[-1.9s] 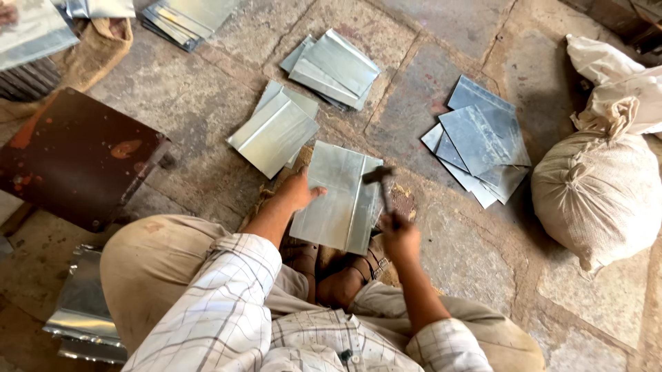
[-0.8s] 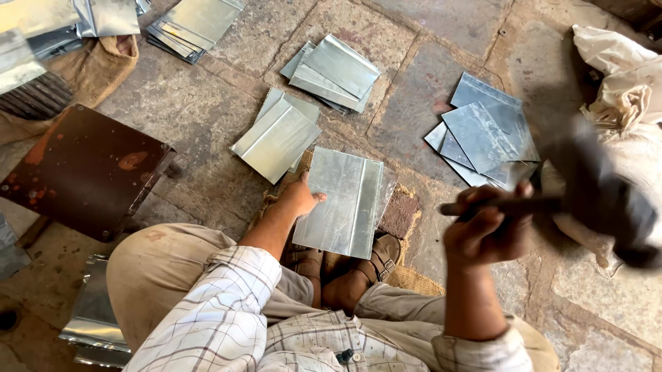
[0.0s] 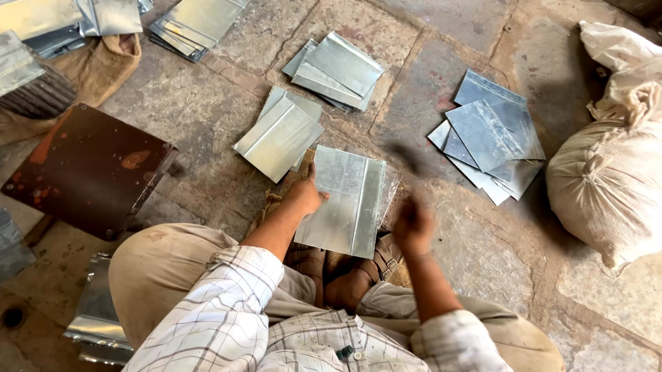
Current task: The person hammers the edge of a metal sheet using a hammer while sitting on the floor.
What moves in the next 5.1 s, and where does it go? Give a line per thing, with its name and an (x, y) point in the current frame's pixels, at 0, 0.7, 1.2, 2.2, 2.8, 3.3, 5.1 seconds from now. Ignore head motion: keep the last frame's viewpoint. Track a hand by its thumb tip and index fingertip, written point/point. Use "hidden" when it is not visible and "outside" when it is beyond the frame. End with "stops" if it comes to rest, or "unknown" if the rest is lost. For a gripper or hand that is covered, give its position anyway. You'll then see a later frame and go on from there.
hammer: (414, 181) (383, 186) (505, 190) (407, 154) (408, 182) (425, 224) (406, 210)
ridged metal sheet: (341, 202) (339, 202) (342, 203) (340, 204) (337, 197) (372, 162) (342, 162)
left hand: (329, 196)/(309, 158) (329, 197)/(310, 160) (329, 198)/(310, 162) (328, 199)/(308, 161) (328, 186)/(314, 174) (332, 163)/(337, 154) (325, 160)/(306, 163)
right hand: (405, 197)/(408, 185) (394, 202)/(396, 190) (444, 191)/(452, 185) (412, 184)/(421, 170) (410, 204)/(417, 192) (418, 230)/(419, 231) (410, 232)/(408, 223)

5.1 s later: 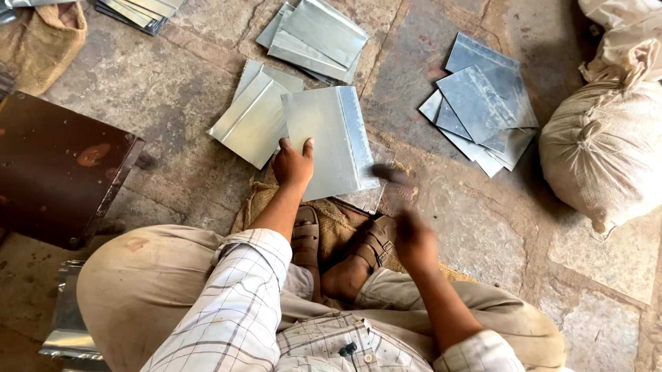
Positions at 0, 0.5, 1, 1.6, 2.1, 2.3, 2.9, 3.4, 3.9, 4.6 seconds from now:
hammer: (401, 196) (572, 226) (493, 190) (545, 189) (404, 181) (578, 166) (494, 153) (401, 186) (525, 238) (459, 212)
ridged metal sheet: (330, 142) (333, 143) (335, 143) (337, 150) (338, 152) (338, 152) (340, 156) (341, 160) stops
left hand: (311, 141)/(290, 145) (312, 142)/(291, 143) (313, 143)/(292, 144) (316, 147)/(296, 146) (315, 145)/(295, 145) (317, 148)/(297, 148) (319, 149)/(301, 150) (320, 152)/(298, 146) (325, 151)/(294, 152) (324, 157)/(294, 151)
right hand: (406, 220)/(404, 210) (480, 224)/(494, 216) (455, 220)/(455, 213) (515, 228)/(509, 214) (412, 205)/(414, 199) (526, 217)/(518, 198) (487, 202)/(479, 195) (404, 209)/(405, 207) (448, 213)/(450, 198) (421, 217)/(419, 202)

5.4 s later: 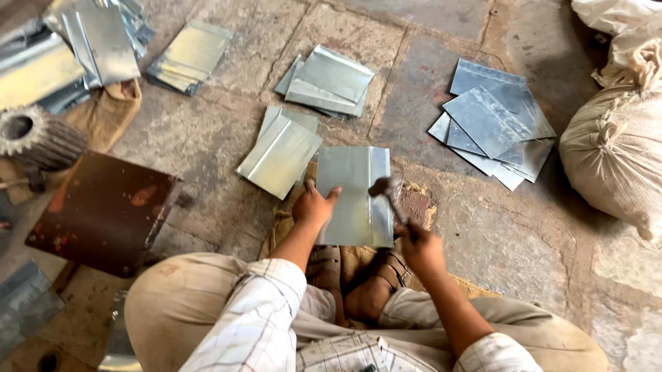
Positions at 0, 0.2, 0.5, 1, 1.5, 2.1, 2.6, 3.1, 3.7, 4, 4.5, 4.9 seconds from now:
hammer: (397, 211) (456, 168) (553, 258) (607, 187) (421, 175) (401, 192) (463, 213) (604, 193) (503, 136) (397, 188) (448, 162) (404, 167)
ridged metal sheet: (354, 196) (352, 203) (351, 201) (350, 204) (350, 202) (350, 204) stops
left hand: (340, 193)/(310, 184) (340, 195)/(311, 185) (338, 195)/(310, 186) (337, 198)/(309, 183) (337, 200)/(306, 181) (337, 202)/(308, 179) stops
right hand: (408, 231)/(413, 222) (467, 203)/(460, 199) (458, 228)/(460, 213) (550, 212)/(551, 196) (426, 207)/(430, 205) (408, 217)/(414, 207) (444, 218)/(437, 215) (494, 207)/(494, 205) (471, 191)/(476, 176) (408, 206)/(412, 198) (431, 191)/(435, 178) (409, 201)/(417, 188)

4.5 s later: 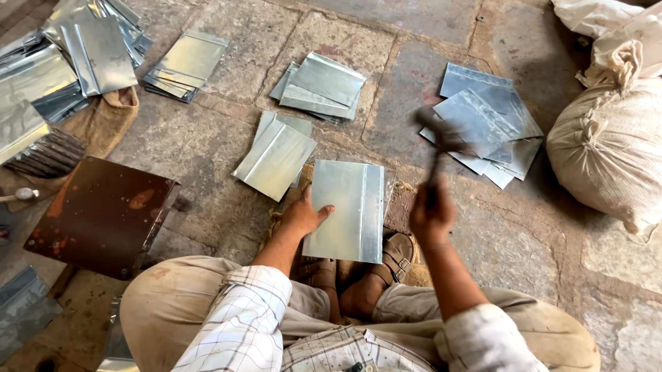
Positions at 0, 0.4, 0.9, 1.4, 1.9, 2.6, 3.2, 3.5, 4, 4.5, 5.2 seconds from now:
hammer: (438, 160) (396, 166) (436, 152) (395, 189) (411, 238) (416, 249) (415, 252) (416, 250) (417, 252) (427, 240) (422, 248)
ridged metal sheet: (345, 211) (342, 209) (342, 201) (339, 198) (384, 163) (488, 150) stops
ridged metal sheet: (275, 159) (275, 159) (275, 159) (275, 159) (275, 159) (275, 159) (275, 159) (270, 159) (271, 144) (358, 198) (354, 199)
left hand: (333, 208)/(306, 184) (331, 206)/(304, 182) (329, 195)/(306, 186) (323, 190)/(306, 187) (362, 151)/(366, 156) (272, 188)/(270, 194) (264, 196)/(266, 207) (265, 192)/(266, 203) (276, 156)/(278, 159) (318, 192)/(322, 188) (339, 200)/(309, 186)
right hand: (421, 189)/(425, 175) (401, 200)/(409, 186) (427, 196)/(434, 188) (404, 223)/(412, 208) (406, 249)/(411, 247) (406, 266)/(418, 249) (406, 265)/(426, 247) (406, 264)/(432, 238) (406, 260)/(434, 236) (420, 247)/(419, 241) (417, 252)/(417, 251)

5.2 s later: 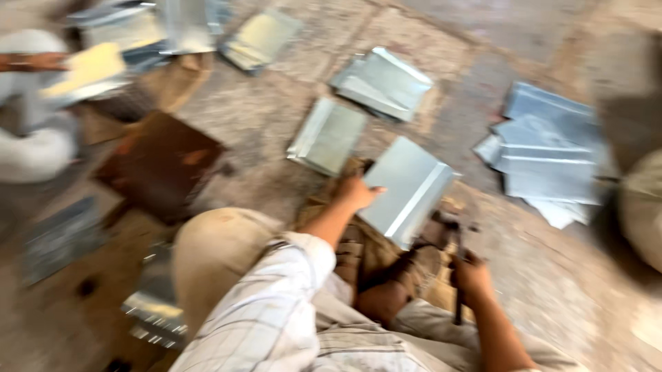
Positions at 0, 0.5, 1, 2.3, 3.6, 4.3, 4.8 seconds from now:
hammer: (459, 253) (462, 249) (582, 212) (536, 178) (488, 180) (506, 180) (430, 212)
ridged metal sheet: (403, 190) (391, 189) (366, 156) (371, 158) (377, 175) stops
left hand: (386, 189)/(358, 171) (372, 193)/(348, 179) (354, 169)/(336, 165) (358, 168)/(340, 159) (359, 176)/(341, 167) stops
right hand: (453, 256)/(453, 255) (453, 248)/(453, 249) (568, 246)/(552, 245) (516, 209)/(519, 208) (484, 207)/(486, 209) (506, 211)/(504, 214) (437, 231)/(438, 225)

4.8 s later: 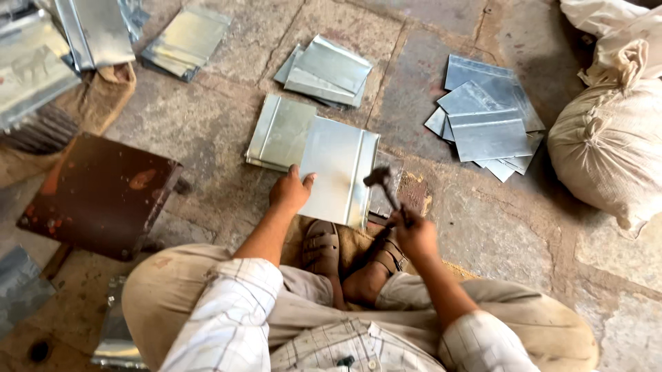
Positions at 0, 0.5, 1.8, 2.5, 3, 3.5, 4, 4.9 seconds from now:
hammer: (391, 198) (577, 244) (637, 216) (610, 221) (516, 124) (405, 181) (426, 160) (405, 187)
ridged metal sheet: (336, 172) (335, 178) (333, 186) (333, 192) (328, 191) (326, 191) (327, 192) (325, 187)
left hand: (314, 175)/(296, 169) (311, 181)/(293, 173) (310, 182)/(291, 184) (314, 185)/(290, 186) (310, 184)/(286, 186) (309, 182)/(285, 183) (308, 184)/(285, 188) (306, 181)/(285, 182)
right hand: (401, 216)/(401, 210) (449, 206)/(444, 202) (550, 211)/(564, 186) (469, 197)/(470, 184) (494, 172)/(489, 169) (409, 193)/(414, 183) (420, 183)/(420, 176) (407, 213)/(414, 205)

